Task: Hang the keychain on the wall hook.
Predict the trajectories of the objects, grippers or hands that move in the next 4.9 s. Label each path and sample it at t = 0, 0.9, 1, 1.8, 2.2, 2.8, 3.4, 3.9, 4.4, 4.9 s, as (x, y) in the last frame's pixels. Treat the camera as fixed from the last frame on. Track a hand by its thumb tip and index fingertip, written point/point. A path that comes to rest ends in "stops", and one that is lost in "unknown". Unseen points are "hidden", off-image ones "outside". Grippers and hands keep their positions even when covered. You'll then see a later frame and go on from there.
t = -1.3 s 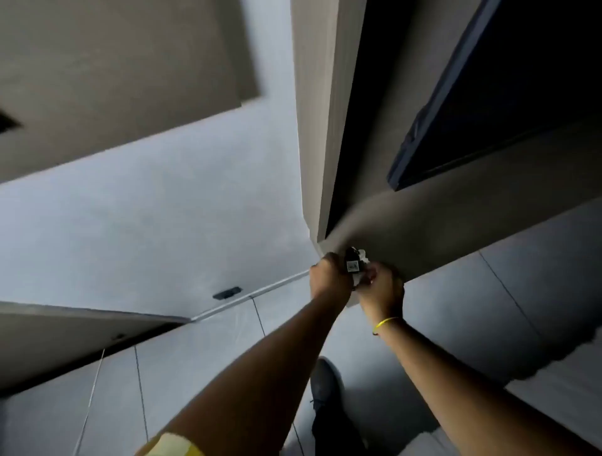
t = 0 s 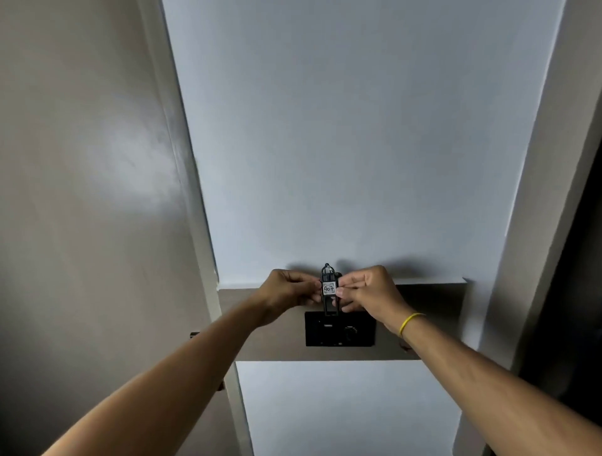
black keychain with white label and keys: (329, 287) (328, 286) (328, 286) (323, 303) (326, 310) (326, 306) (326, 296) (328, 291) (327, 303) (329, 298)
left hand: (317, 288)/(321, 290) (319, 284)/(322, 287) (318, 285)/(322, 286) (312, 305)/(316, 310) (315, 311)/(319, 316) (315, 307)/(318, 307) (315, 297)/(321, 302) (316, 293)/(325, 294) (316, 305)/(322, 313) (317, 300)/(324, 300)
right hand: (339, 295)/(338, 288) (337, 294)/(336, 288) (337, 293)/(335, 285) (331, 306)/(331, 303) (336, 314)/(336, 313) (336, 308)/(335, 306) (336, 298)/(337, 299) (338, 295)/(339, 294) (336, 305)/(336, 304) (340, 300)/(339, 299)

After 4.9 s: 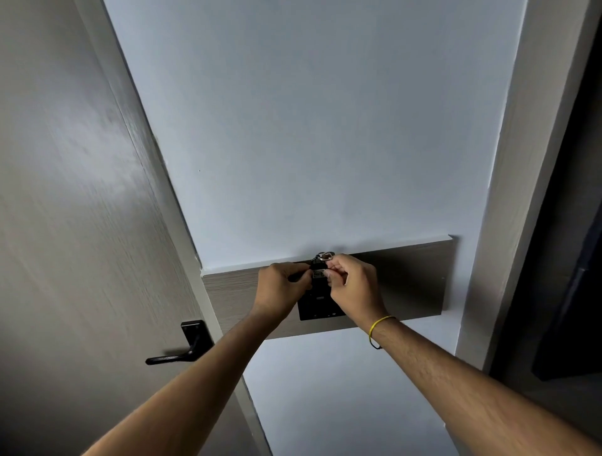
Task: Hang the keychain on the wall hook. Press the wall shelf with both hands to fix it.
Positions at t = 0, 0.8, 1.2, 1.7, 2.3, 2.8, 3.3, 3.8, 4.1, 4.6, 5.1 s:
black keychain with white label and keys: (319, 271) (317, 266) (318, 267) (318, 267) (318, 276) (319, 285) (321, 291) stops
left hand: (308, 274)/(315, 274) (307, 270)/(312, 267) (308, 270)/(314, 264) (306, 271)/(310, 266) (302, 273)/(308, 268) (305, 281)/(310, 277) (291, 276)/(298, 271) (258, 294)/(257, 264) (256, 298)/(257, 266) (256, 301)/(257, 267) (254, 304)/(257, 267)
right hand: (331, 271)/(329, 270) (330, 267)/(329, 264) (329, 268)/(330, 267) (331, 267)/(330, 265) (330, 274)/(330, 274) (329, 287)/(331, 285) (346, 288)/(344, 287) (381, 275)/(380, 246) (371, 283)/(381, 244) (367, 286)/(383, 244) (367, 287)/(381, 244)

